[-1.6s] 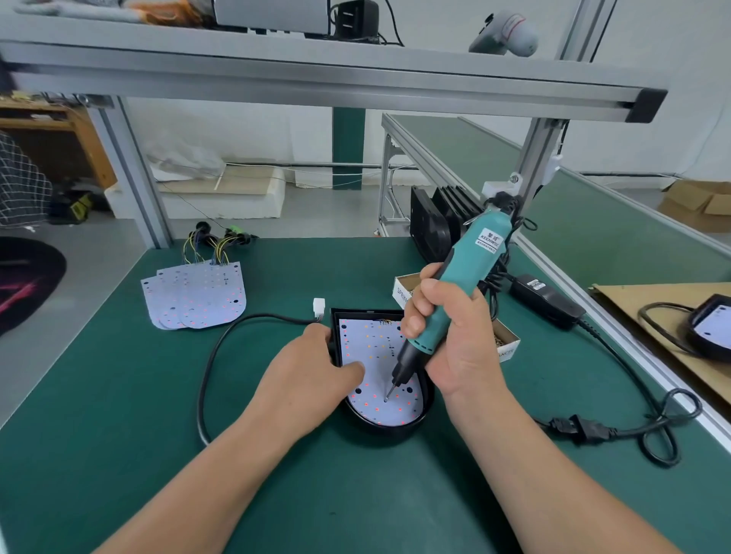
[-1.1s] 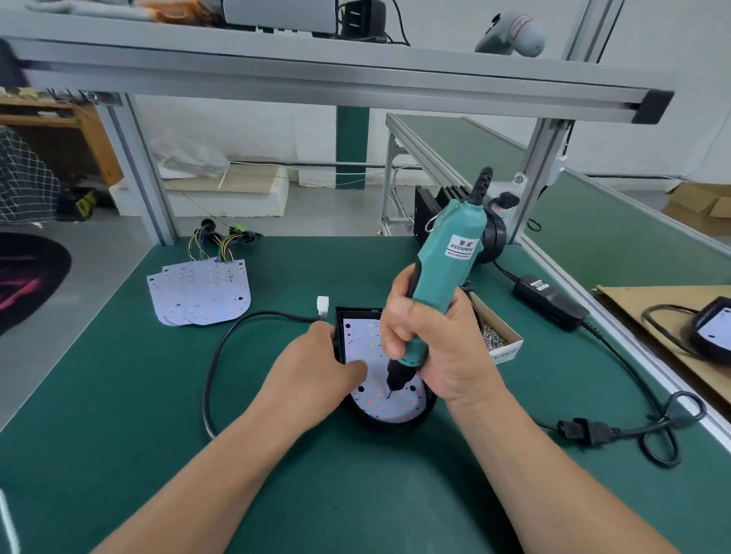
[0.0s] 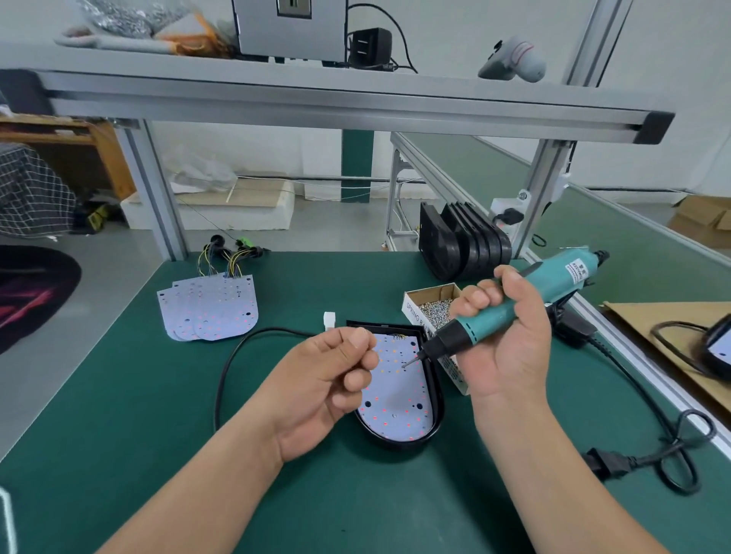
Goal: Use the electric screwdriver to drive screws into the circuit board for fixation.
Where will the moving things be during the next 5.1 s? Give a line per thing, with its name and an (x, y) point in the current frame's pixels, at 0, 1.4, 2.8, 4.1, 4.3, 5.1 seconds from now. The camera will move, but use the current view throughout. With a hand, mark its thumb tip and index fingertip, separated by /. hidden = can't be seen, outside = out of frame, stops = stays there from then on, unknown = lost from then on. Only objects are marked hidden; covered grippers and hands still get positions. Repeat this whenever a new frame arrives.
left hand: (370, 341)/(374, 349) (386, 380)/(389, 370) (401, 361)/(403, 363) (393, 365)/(398, 361) (396, 370)/(394, 366) (386, 368)/(398, 359)
right hand: (494, 275)/(499, 277) (483, 268)/(486, 266) (502, 273)/(508, 281) (491, 270)/(496, 275) stops

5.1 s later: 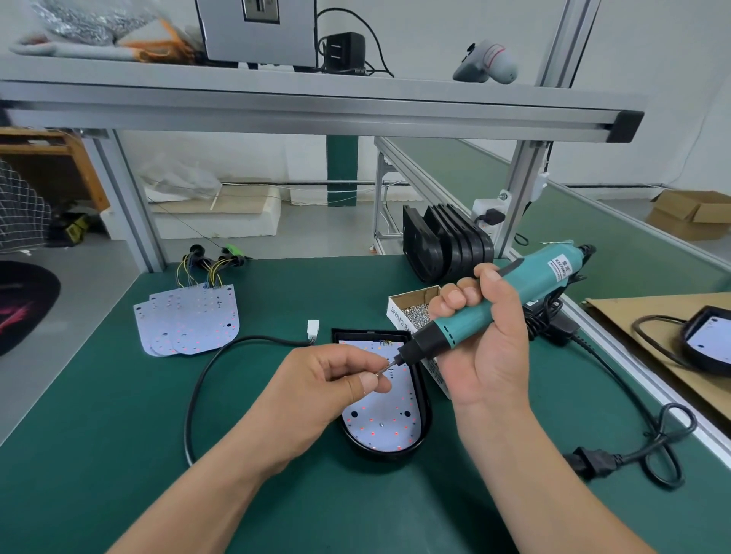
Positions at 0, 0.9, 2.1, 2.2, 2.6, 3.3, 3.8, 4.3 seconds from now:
teal electric screwdriver: (497, 300) (490, 294) (483, 303) (483, 304) (491, 305) (513, 303) (498, 299) (491, 298)
left hand: (368, 376)/(380, 367) (376, 382)/(386, 366) (367, 375)/(378, 354) (367, 376)/(379, 355) (369, 366)/(370, 338) (340, 379)/(326, 356) (328, 384)/(328, 366) (331, 383)/(329, 363)
right hand: (473, 271)/(476, 275) (456, 272)/(461, 271) (458, 273)/(464, 281) (459, 274)/(463, 284) (469, 274)/(473, 283) (489, 275)/(496, 285) (468, 278)/(478, 283) (457, 279)/(471, 283)

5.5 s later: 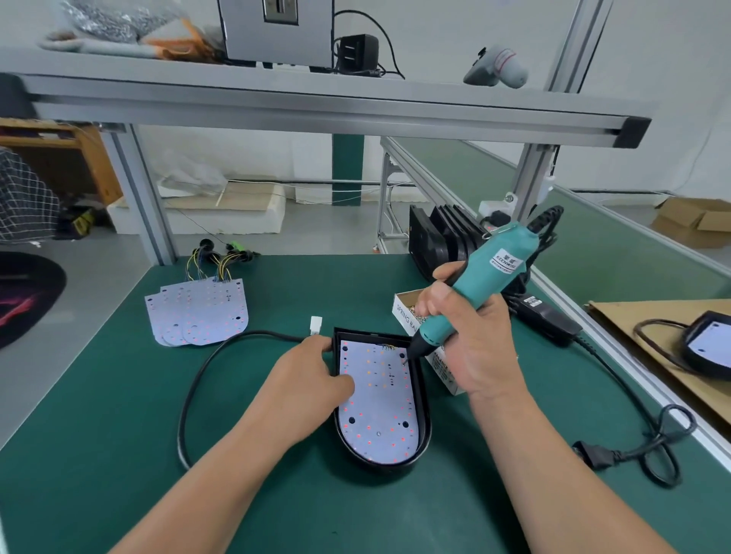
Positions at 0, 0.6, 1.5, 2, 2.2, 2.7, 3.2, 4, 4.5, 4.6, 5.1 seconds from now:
teal electric screwdriver: (475, 287) (504, 290) (509, 291) (509, 291) (508, 292) (506, 291) (493, 293) (485, 300) (481, 298) (471, 296) (437, 291)
left hand: (343, 379)/(345, 356) (298, 343)/(307, 332) (366, 353)/(379, 340) (373, 363)/(377, 356) (372, 365)/(377, 359) (371, 364)/(376, 356) (365, 357)/(369, 352) (356, 348)/(369, 340) (336, 349)/(327, 359) (342, 360)/(324, 355) (347, 374)/(328, 378)
right hand: (429, 292)/(438, 277) (479, 269)/(484, 269) (496, 261)/(495, 261) (489, 263)/(489, 263) (487, 263)/(487, 263) (484, 264)/(486, 263) (478, 262)/(471, 270) (475, 269)/(468, 277) (464, 268)/(466, 277) (452, 269)/(456, 276) (414, 271)/(423, 276)

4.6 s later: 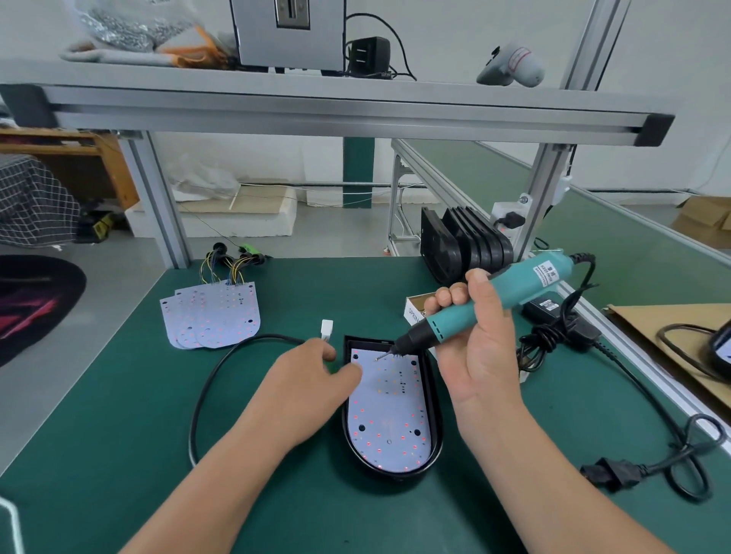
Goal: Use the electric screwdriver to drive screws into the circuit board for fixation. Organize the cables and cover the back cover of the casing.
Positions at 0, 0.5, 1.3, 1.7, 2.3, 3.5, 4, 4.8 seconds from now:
teal electric screwdriver: (487, 300) (452, 295) (417, 282) (419, 288) (535, 297) (571, 357) stops
black casing with white circuit board and cable: (392, 407) (393, 409) (394, 410) (392, 410) (380, 407) (313, 349) (329, 374) (351, 411)
left hand: (354, 364)/(336, 359) (359, 379)/(339, 383) (355, 378)/(334, 379) (353, 378)/(332, 380) (342, 368)/(333, 374) (359, 359)/(377, 361) unknown
right hand: (466, 272)/(470, 280) (427, 275)/(436, 279) (375, 285)/(385, 278) (376, 298)/(382, 284) (512, 273)/(514, 278) (559, 356)/(559, 330) (365, 378)/(384, 384) (425, 328)/(414, 321)

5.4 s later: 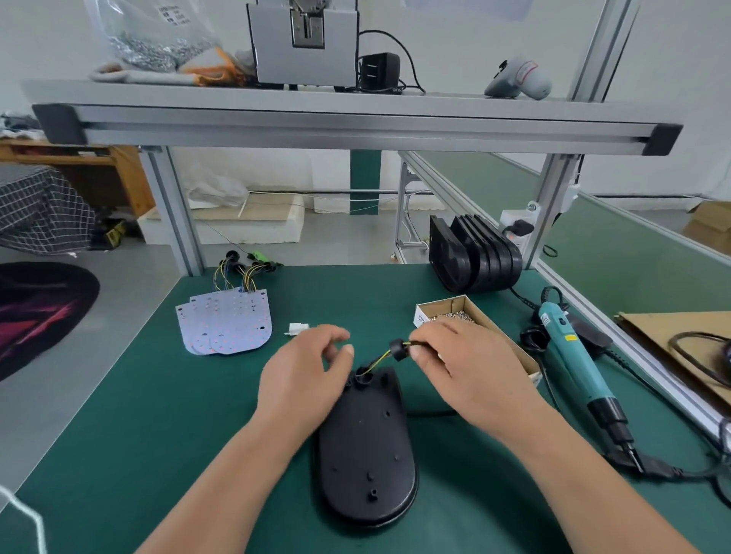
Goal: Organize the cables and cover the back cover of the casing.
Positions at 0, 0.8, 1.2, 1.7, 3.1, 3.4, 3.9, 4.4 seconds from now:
black casing with white circuit board and cable: (365, 445) (354, 427) (356, 428) (353, 427) (365, 427) (365, 428) (371, 413) (366, 400)
left hand: (346, 348)/(350, 341) (371, 359)/(369, 360) (367, 358)/(356, 367) (368, 357)/(364, 348) (366, 357)/(371, 353) (352, 363)/(368, 351) (343, 364)/(366, 346) (312, 356)/(318, 372)
right hand: (414, 345)/(418, 348) (403, 349)/(405, 356) (407, 353)/(405, 360) (400, 353)/(402, 360) (411, 340)/(404, 343) (409, 337)/(405, 346) (407, 337)/(406, 352) (371, 349)/(364, 336)

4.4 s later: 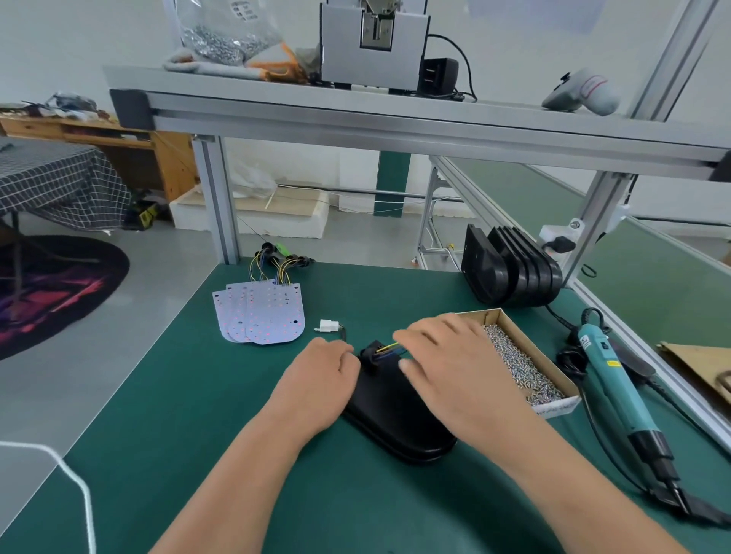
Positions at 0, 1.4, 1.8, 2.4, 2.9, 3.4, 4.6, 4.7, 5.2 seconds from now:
black casing with white circuit board and cable: (399, 404) (420, 424) (419, 427) (419, 428) (413, 410) (461, 352) (592, 309) (658, 310) outside
left hand: (347, 354)/(350, 371) (386, 348)/(385, 363) (385, 349)/(384, 364) (386, 351)/(384, 366) (374, 361)/(367, 366) (359, 363)/(335, 364) (346, 361)/(365, 352) (348, 371)/(369, 353) (360, 361)/(371, 352)
right hand: (410, 355)/(403, 340) (407, 370)/(397, 357) (405, 369)/(397, 358) (401, 370)/(395, 373) (372, 412)/(386, 347) (485, 330)/(470, 324) (633, 299)/(605, 293) (703, 306)/(673, 296) outside

